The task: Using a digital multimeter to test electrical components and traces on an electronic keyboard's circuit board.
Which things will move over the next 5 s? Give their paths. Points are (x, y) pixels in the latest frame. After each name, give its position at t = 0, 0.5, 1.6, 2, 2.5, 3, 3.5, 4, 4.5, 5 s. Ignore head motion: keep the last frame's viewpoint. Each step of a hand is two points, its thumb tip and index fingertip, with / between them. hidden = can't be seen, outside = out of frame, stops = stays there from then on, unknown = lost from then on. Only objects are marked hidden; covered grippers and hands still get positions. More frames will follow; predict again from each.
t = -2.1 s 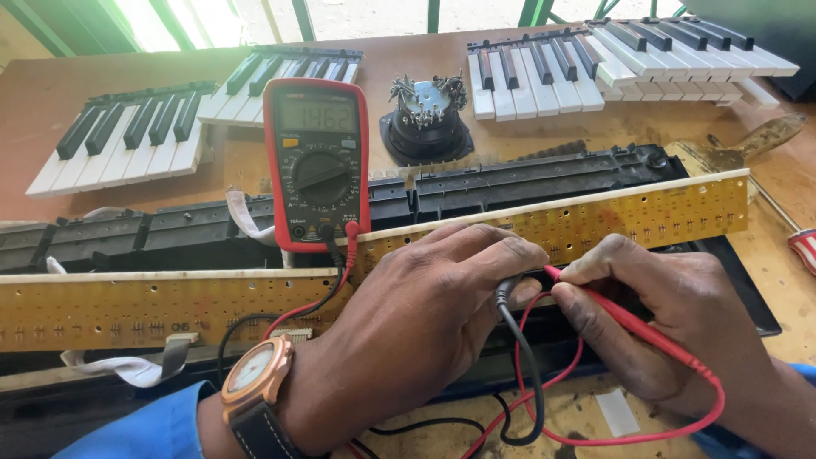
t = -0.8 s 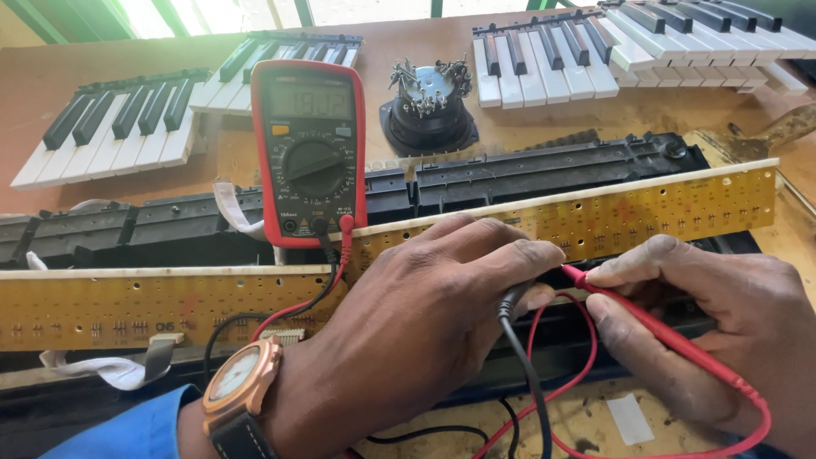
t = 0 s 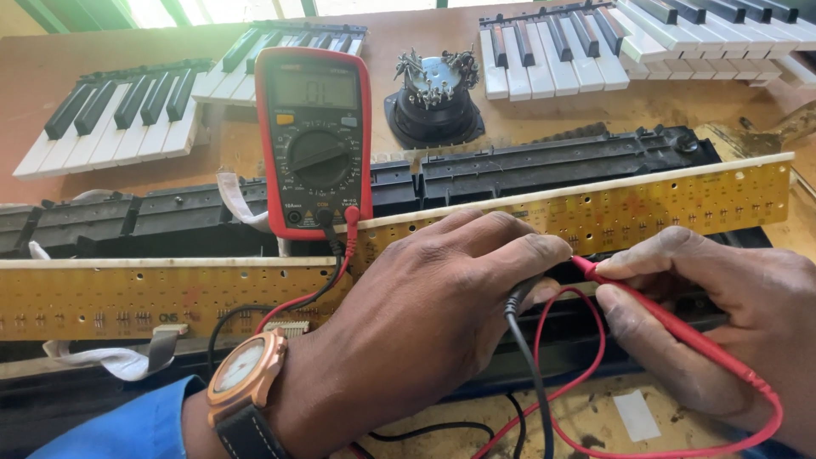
left hand: (546, 285)/(575, 256) (553, 286)/(570, 259) (538, 285)/(573, 257) (556, 290)/(575, 255) (550, 280)/(569, 254) (528, 279)/(569, 253) (539, 281)/(565, 257) (539, 285)/(565, 256) (522, 286)/(573, 257) (530, 285)/(575, 258)
right hand: (601, 287)/(597, 272) (599, 294)/(596, 270) (593, 300)/(588, 281) (594, 297)/(588, 285) (586, 295)/(587, 287) (597, 295)/(592, 281) (594, 295)/(591, 285) (592, 297)/(588, 287) (619, 284)/(617, 279) (613, 281)/(614, 275)

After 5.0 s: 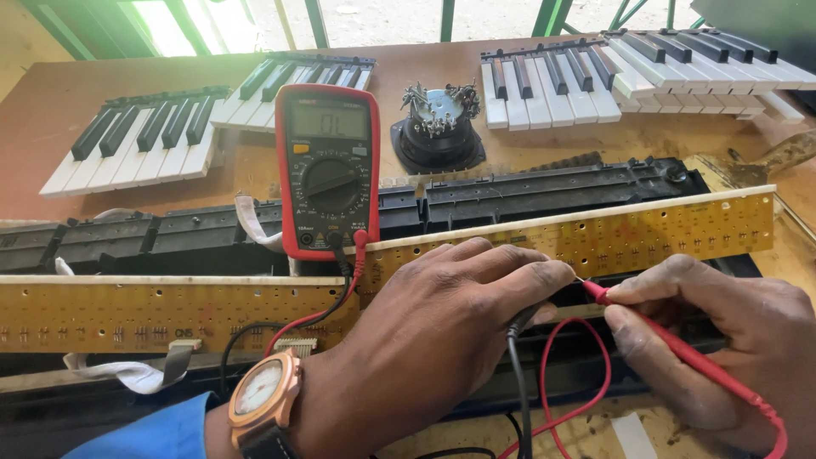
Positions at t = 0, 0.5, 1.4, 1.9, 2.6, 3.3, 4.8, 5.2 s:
red multimeter probe: (671, 342) (665, 346) (669, 342) (669, 346) (661, 344) (660, 344) (711, 324) (717, 339)
black multimeter probe: (523, 317) (526, 321) (529, 322) (533, 323) (542, 325) (541, 326) (566, 295) (570, 294)
left hand: (530, 309)/(572, 284) (525, 314)/(577, 287) (523, 322)/(575, 286) (530, 320)/(577, 284) (550, 319)/(577, 281) (555, 319)/(581, 284) (611, 280)/(621, 241) (608, 283)/(613, 249)
right hand: (609, 305)/(611, 300) (605, 314)/(601, 306) (613, 307)/(609, 302) (606, 310)/(605, 305) (602, 316)/(601, 305) (602, 316)/(602, 303) (643, 286)/(640, 260) (647, 295)/(641, 281)

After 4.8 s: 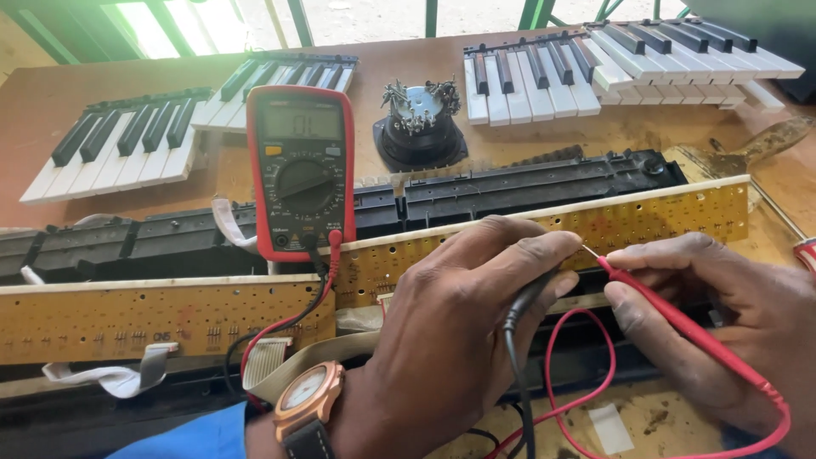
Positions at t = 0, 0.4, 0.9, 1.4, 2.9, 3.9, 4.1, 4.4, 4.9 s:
black multimeter probe: (527, 295) (532, 293) (543, 295) (546, 301) (552, 307) stops
left hand: (567, 279)/(580, 240) (566, 282)/(575, 247) (562, 291)/(576, 252) (539, 306)/(579, 264) (554, 314)/(588, 268) (563, 303)/(588, 259) (549, 307)/(587, 262) (550, 309)/(588, 265) (564, 303)/(590, 263)
right hand: (612, 282)/(610, 256) (617, 291)/(612, 276) (609, 290)/(605, 276) (609, 293)/(605, 276) (609, 297)/(602, 282) (614, 287)/(610, 273) (611, 291)/(608, 277) stops

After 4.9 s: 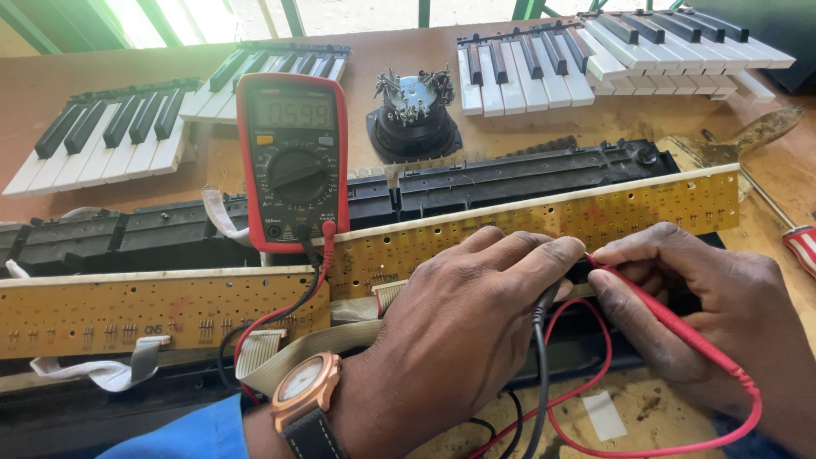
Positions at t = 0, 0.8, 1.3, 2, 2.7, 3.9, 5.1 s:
red multimeter probe: (663, 314) (662, 314) (660, 313) (669, 307) (664, 311) (698, 309) (681, 306)
black multimeter probe: (547, 296) (550, 297) (548, 296) (550, 293) (552, 292) (563, 273) (565, 292)
left hand: (557, 290)/(582, 251) (552, 297)/(582, 252) (555, 292)/(578, 251) (561, 289)/(583, 246) (566, 292)/(581, 248) (591, 266)/(605, 232) (580, 282)/(602, 242)
right hand: (601, 285)/(596, 266) (598, 283)/(597, 266) (598, 283)/(597, 266) (606, 267)/(603, 256) (600, 273)/(598, 262) (624, 281)/(619, 253) (617, 278)/(605, 255)

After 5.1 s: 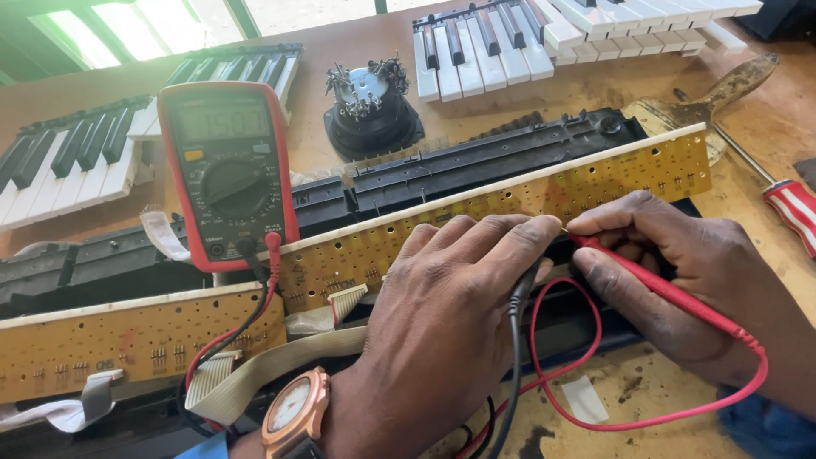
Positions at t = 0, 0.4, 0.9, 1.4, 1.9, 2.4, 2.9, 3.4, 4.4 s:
red multimeter probe: (654, 283) (654, 284) (658, 286) (663, 283) (654, 282) (657, 285) (680, 273) (666, 279) (661, 285)
black multimeter probe: (524, 283) (531, 286) (532, 286) (527, 282) (530, 285) (527, 282) (541, 276) (540, 273) (545, 284)
left hand: (537, 272)/(558, 227) (549, 278)/(560, 231) (536, 282)/(562, 231) (546, 274)/(560, 228) (528, 293)/(563, 233) (548, 273)/(561, 229) (575, 258)/(587, 226) (569, 259)/(574, 222) (578, 268)/(579, 229)
right hand: (587, 260)/(574, 236) (587, 262)/(573, 233) (586, 263)/(573, 235) (588, 262)/(588, 242) (586, 262)/(589, 239) (587, 261)/(586, 241) (597, 253)/(604, 230) (592, 260)/(597, 237) (586, 262)/(592, 244)

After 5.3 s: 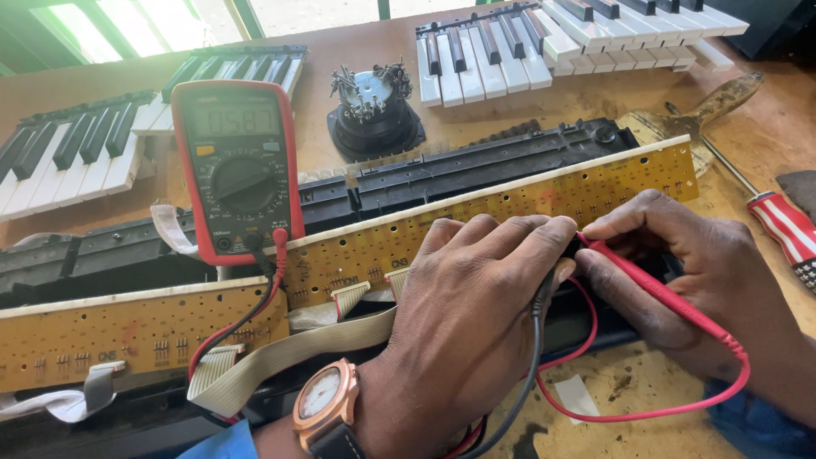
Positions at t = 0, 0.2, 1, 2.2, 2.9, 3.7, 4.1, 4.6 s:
red multimeter probe: (653, 287) (652, 287) (660, 282) (744, 164) (709, 145) (700, 139) (693, 153) (686, 159)
black multimeter probe: (546, 287) (545, 287) (539, 271) (547, 280) (599, 247) (587, 243) (584, 236) (581, 234)
left hand: (574, 266)/(576, 233) (573, 266)/(575, 235) (567, 257)/(573, 224) (584, 272)/(576, 235) (618, 275)/(619, 244) (616, 279)/(604, 245) (596, 288)/(600, 238) (591, 289)/(598, 235)
right hand: (581, 266)/(584, 245) (581, 266)/(584, 245) (588, 261)/(595, 241) (637, 170)/(644, 135) (624, 168)/(623, 157) (630, 173)/(619, 169) (625, 191)/(615, 183) (619, 198)/(609, 183)

